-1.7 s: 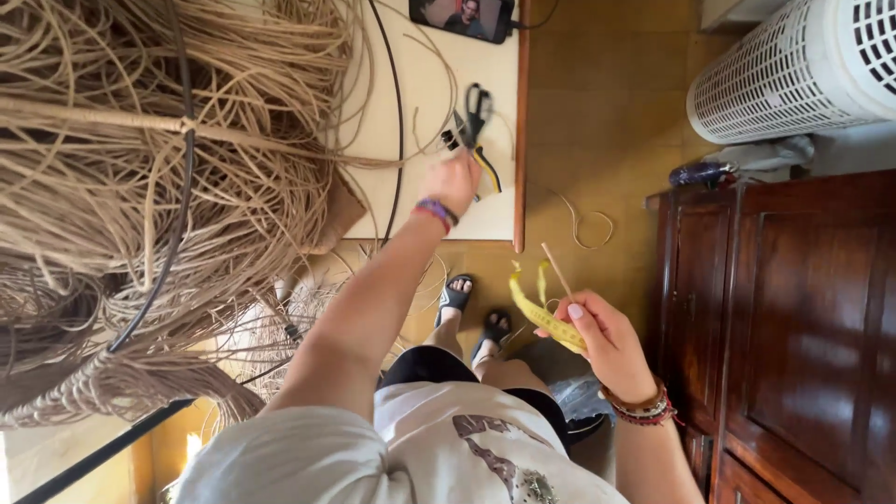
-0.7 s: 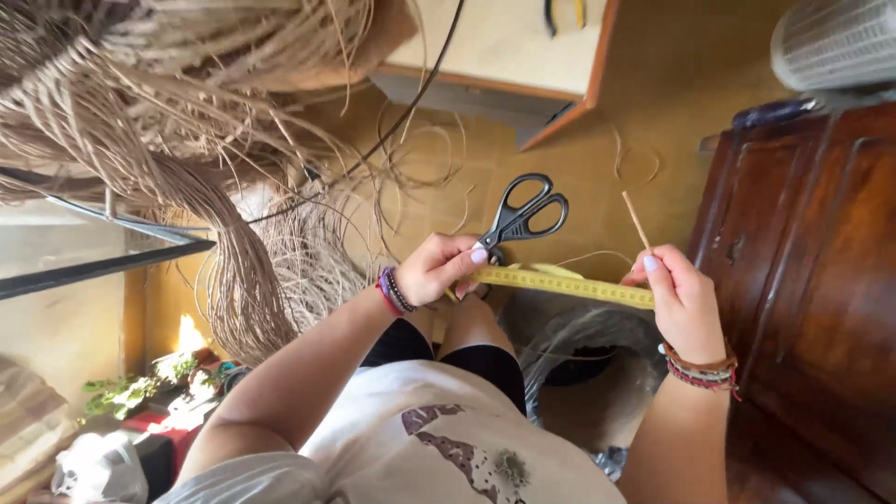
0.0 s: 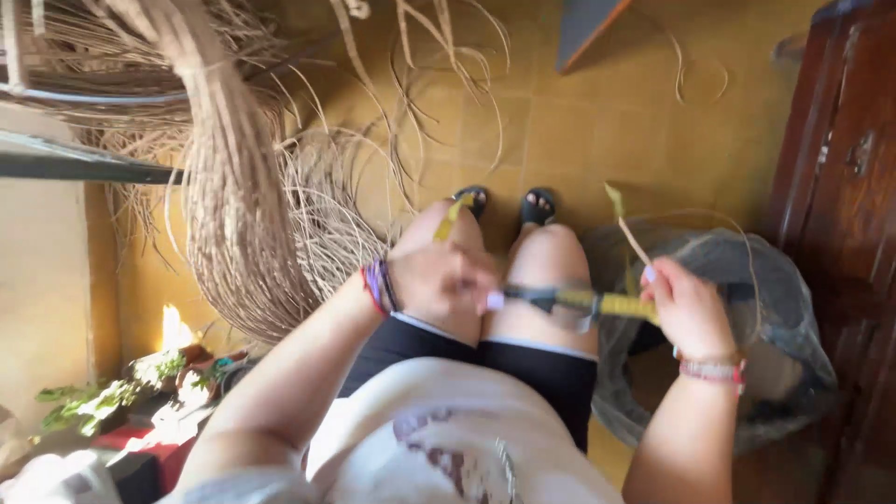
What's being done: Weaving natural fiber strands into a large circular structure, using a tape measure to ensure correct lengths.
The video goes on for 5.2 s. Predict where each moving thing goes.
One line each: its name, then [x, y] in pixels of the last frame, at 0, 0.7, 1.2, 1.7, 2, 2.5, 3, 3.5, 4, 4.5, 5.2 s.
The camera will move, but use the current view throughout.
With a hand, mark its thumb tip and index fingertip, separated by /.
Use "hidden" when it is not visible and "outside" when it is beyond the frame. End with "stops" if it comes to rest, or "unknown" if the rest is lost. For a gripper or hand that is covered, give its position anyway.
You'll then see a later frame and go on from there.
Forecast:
black-handled scissors: [540, 298] [506, 302] [486, 304] stops
yellow tape measure: [609, 304] [506, 292] [507, 271] [524, 290] [514, 291] [510, 284] [513, 268] [479, 236] [538, 268] [479, 225] [544, 265]
single tan fiber strand: [641, 252] [506, 232] [542, 207] [576, 234] [529, 249] [516, 260] [523, 260] [490, 254] [541, 263] [568, 285] [593, 299]
left hand: [476, 302]/[479, 310] [489, 317]/[480, 310] [464, 275]/[446, 259] [484, 287]/[479, 269] [507, 299]/[512, 280] [501, 279]/[501, 259] [499, 251]/[500, 244] [387, 186]/[366, 155] [477, 230]/[478, 225] [566, 297]/[555, 281] [514, 263]/[538, 234]
right hand: [656, 280]/[649, 284] [528, 258]/[523, 260] [581, 251]/[567, 239] [591, 263]/[572, 260] [551, 276]/[544, 276] [547, 286]/[546, 286] [551, 277]/[546, 267] [600, 285]/[590, 284] [629, 298]/[616, 287] [580, 294]/[568, 303] [617, 312]/[601, 305]

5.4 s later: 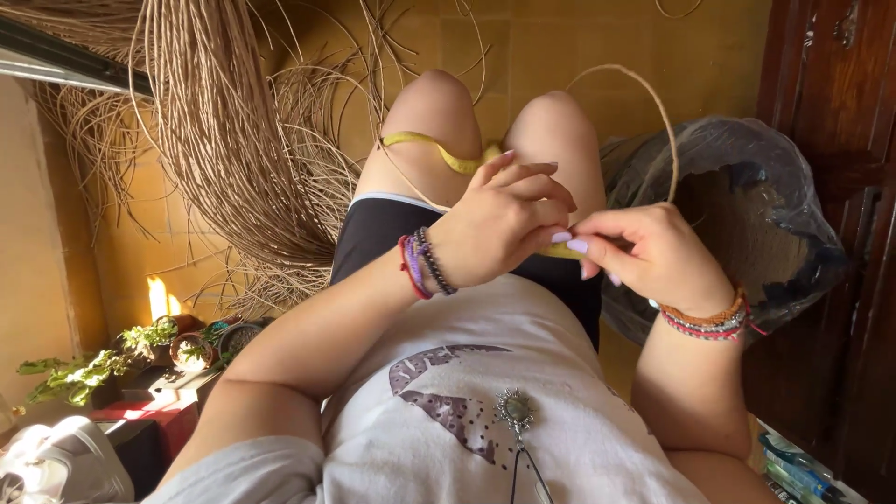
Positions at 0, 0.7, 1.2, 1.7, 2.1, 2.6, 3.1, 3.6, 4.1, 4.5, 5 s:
yellow tape measure: [469, 165] [526, 241] [526, 237] [522, 241] [435, 190] [549, 197] stops
single tan fiber strand: [571, 230] [564, 239] [567, 234] [564, 234] [563, 236] [557, 206] [550, 204] [551, 156] [539, 181] [572, 200] [567, 199]
left hand: [558, 235]/[565, 224] [548, 239]/[541, 215] [507, 229]/[505, 223] [493, 232]/[488, 225] [556, 245]/[549, 240] [560, 231]/[558, 211] [545, 215]/[541, 204] [394, 102]/[352, 31] [458, 194]/[465, 186] [557, 233]/[587, 142] [513, 179]/[514, 151]
right hand: [587, 248]/[570, 238] [576, 250]/[570, 260] [587, 241]/[571, 248] [590, 241]/[578, 250] [578, 247]/[569, 253] [565, 223]/[528, 206] [549, 222]/[535, 224] [659, 211]/[651, 202] [635, 211]/[623, 201] [578, 219]/[574, 212] [619, 214]/[614, 206]

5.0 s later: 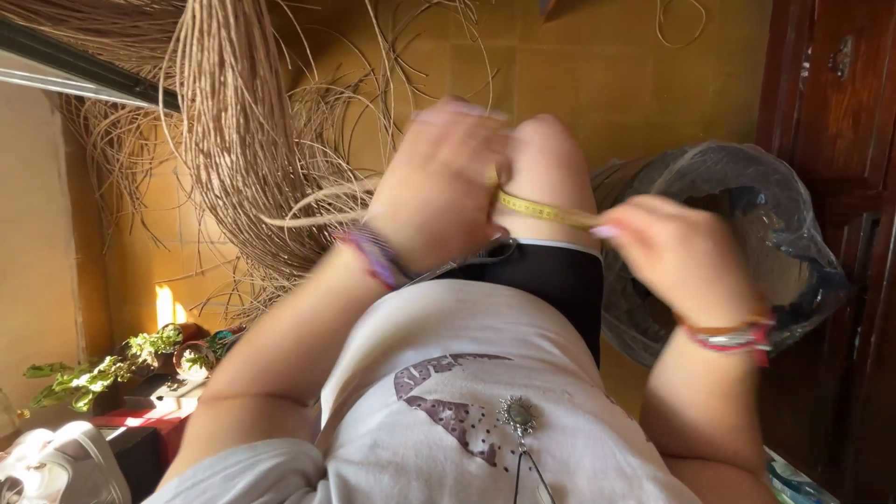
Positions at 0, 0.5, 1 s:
single tan fiber strand: [560, 216] [403, 251] [538, 170]
left hand: [507, 196]/[508, 169] [542, 248]/[554, 194] [553, 180]/[572, 184]
right hand: [612, 231]/[606, 223] [573, 232]/[570, 228] [569, 181]/[552, 156]

